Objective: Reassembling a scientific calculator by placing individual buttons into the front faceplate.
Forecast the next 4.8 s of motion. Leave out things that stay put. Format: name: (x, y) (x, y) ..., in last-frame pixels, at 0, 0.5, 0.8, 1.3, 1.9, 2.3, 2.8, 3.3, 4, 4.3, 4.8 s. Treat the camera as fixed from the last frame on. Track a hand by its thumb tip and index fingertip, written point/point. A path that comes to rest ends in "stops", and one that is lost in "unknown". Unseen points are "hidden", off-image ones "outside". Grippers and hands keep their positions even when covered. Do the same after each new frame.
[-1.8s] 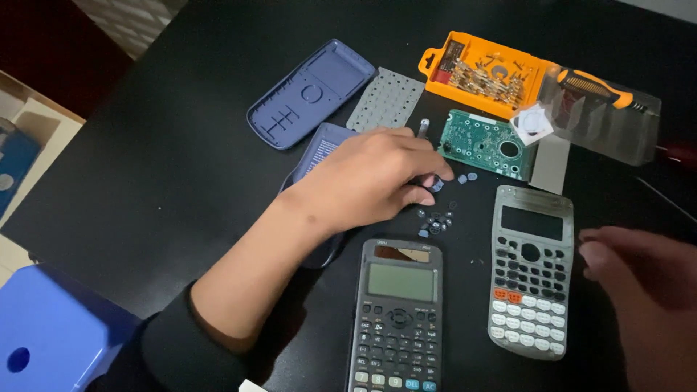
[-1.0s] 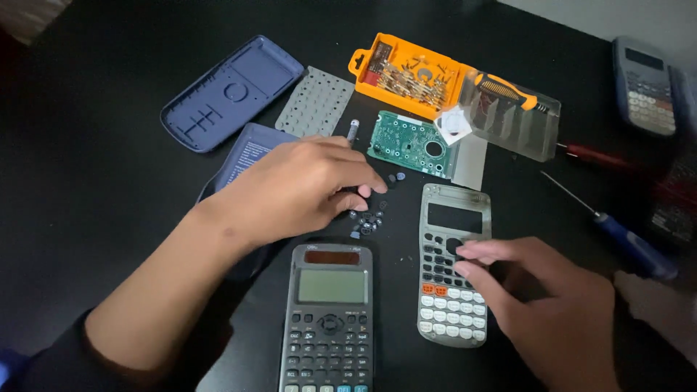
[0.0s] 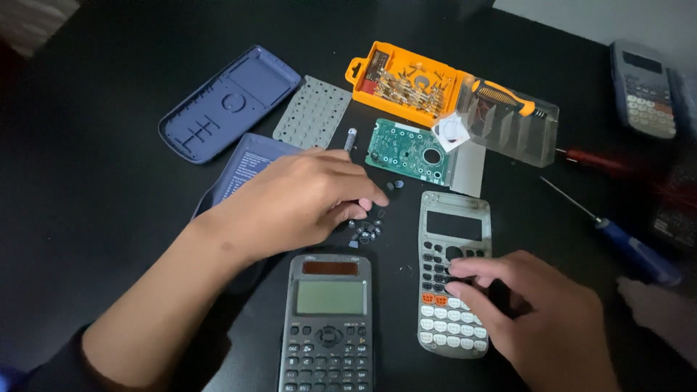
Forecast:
small black calculator button: (449, 279) (449, 273) (452, 272) (458, 267) (461, 262) (448, 259) (458, 271) (451, 269) (427, 281) hidden hidden
left hand: (362, 209)/(382, 204) (361, 209)/(383, 203) (361, 208)/(382, 203) (360, 208)/(382, 201) (394, 211)/(414, 183) (445, 253)/(465, 210) (447, 264)/(469, 218) (407, 193)/(414, 165) (390, 162)/(389, 141) (390, 167)/(391, 148) (384, 192)/(394, 179)
right hand: (454, 290)/(453, 262) (458, 284)/(453, 262) (456, 280)/(454, 261) (464, 273)/(459, 257) (468, 264)/(459, 249) (439, 272)/(450, 236) (449, 270)/(453, 262) (458, 274)/(452, 256) (437, 284)/(428, 271) (444, 281)/(439, 262) (429, 281)/(431, 262)

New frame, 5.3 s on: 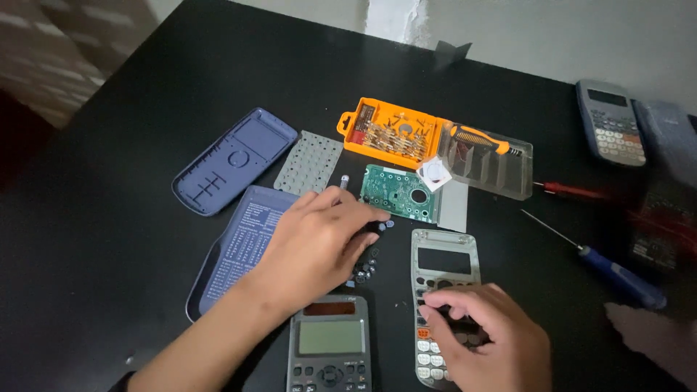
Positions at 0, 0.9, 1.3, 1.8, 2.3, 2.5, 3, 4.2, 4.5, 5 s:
small black calculator button: hidden hidden hidden (443, 298) (453, 305) (451, 302) (449, 301) (533, 296) (487, 313) (470, 317)
left hand: (371, 236)/(385, 218) (368, 261)/(387, 246) (363, 256)/(388, 246) (431, 294)/(450, 248) (443, 303)/(457, 259) (436, 305)/(449, 258) (436, 311)/(456, 264) (400, 251)/(407, 193) (385, 230)/(389, 179) (379, 221)/(383, 177)
right hand: (424, 315)/(422, 296) (444, 304)/(437, 289) (445, 305)/(439, 291) (436, 306)/(448, 283) (452, 301)/(451, 294) (448, 303)/(453, 295) (456, 303)/(451, 290) (550, 299)/(548, 279) (507, 323)/(493, 304) (482, 332)/(470, 300)

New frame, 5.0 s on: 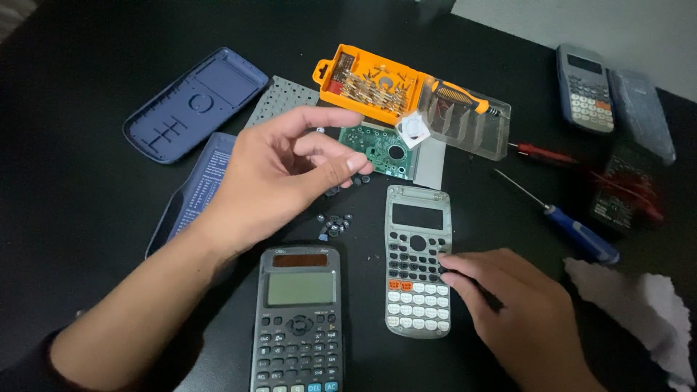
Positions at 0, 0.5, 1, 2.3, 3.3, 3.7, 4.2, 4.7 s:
small black calculator button: hidden hidden hidden (329, 230) (428, 235) (428, 244) (454, 259) (435, 268)
left hand: (356, 166)/(362, 120) (359, 165)/(364, 127) (339, 211)/(350, 201) (317, 233)/(322, 234) (327, 211)/(332, 210) (332, 218)/(351, 200) (341, 223)/(350, 214) (340, 223)/(352, 213)
right hand: (451, 283)/(442, 253) (454, 276)/(449, 259) (461, 262)/(460, 249) (340, 239)/(334, 224) (436, 238)/(440, 213) (434, 251)/(441, 231) (454, 270)/(451, 251) (442, 275)/(436, 256)

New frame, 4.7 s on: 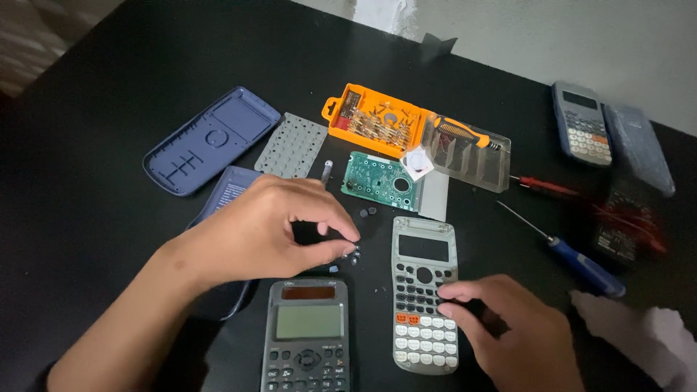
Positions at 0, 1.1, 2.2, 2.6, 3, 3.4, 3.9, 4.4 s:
small black calculator button: (440, 301) (407, 281) (390, 279) (393, 278) (378, 274) (366, 268) (360, 271) (360, 271)
left hand: (346, 257)/(358, 247) (354, 254)/(369, 234) (375, 286)/(401, 248) (357, 259)/(381, 215) (325, 238)/(333, 220) (335, 250)/(337, 254) (333, 249)/(331, 251) (325, 236)/(338, 228)
right hand: (447, 308)/(440, 288) (411, 321)/(388, 275) (451, 335)/(423, 278) (434, 349)/(410, 279) (378, 281)/(373, 264) (372, 278)/(365, 257) (371, 282)/(365, 258) (383, 275)/(377, 256)

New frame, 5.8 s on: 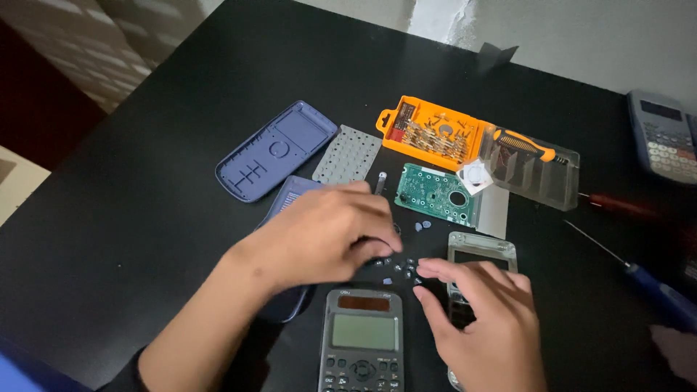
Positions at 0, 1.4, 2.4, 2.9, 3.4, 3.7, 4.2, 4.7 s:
small black calculator button: hidden (397, 256) (464, 266) (492, 280) (490, 322) (483, 319) (489, 314) hidden
left hand: (384, 253)/(395, 250) (387, 268)/(396, 251) (454, 272)/(460, 258) (462, 279)/(477, 263) (423, 208)/(431, 193) (425, 213)/(432, 197) (424, 214)/(432, 199) (423, 223)/(431, 211)
right hand: (419, 295)/(419, 264) (430, 295)/(433, 266) (483, 281)/(484, 252) (494, 292)/(492, 271) (502, 329)/(492, 314) (494, 329)/(485, 312) (498, 327)/(492, 314) (461, 341)/(461, 306)

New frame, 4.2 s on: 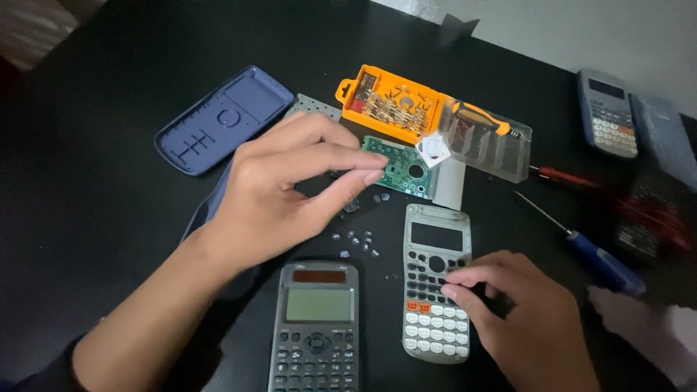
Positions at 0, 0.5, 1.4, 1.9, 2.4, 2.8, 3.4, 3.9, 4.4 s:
left hand: (377, 179)/(384, 162) (376, 189)/(384, 176) (372, 188)/(380, 182) (375, 190)/(380, 181) (353, 217)/(373, 225) (327, 216)/(365, 221) (326, 238)/(364, 217) (340, 245)/(374, 221) (353, 241)/(380, 218)
right hand: (452, 294)/(448, 282) (417, 309)/(418, 275) (411, 333)/(401, 280) (463, 278)/(461, 234) (433, 259)/(433, 230) (381, 266)/(386, 227) (375, 262)/(379, 220) (383, 266)/(390, 216) (388, 271)/(394, 222)

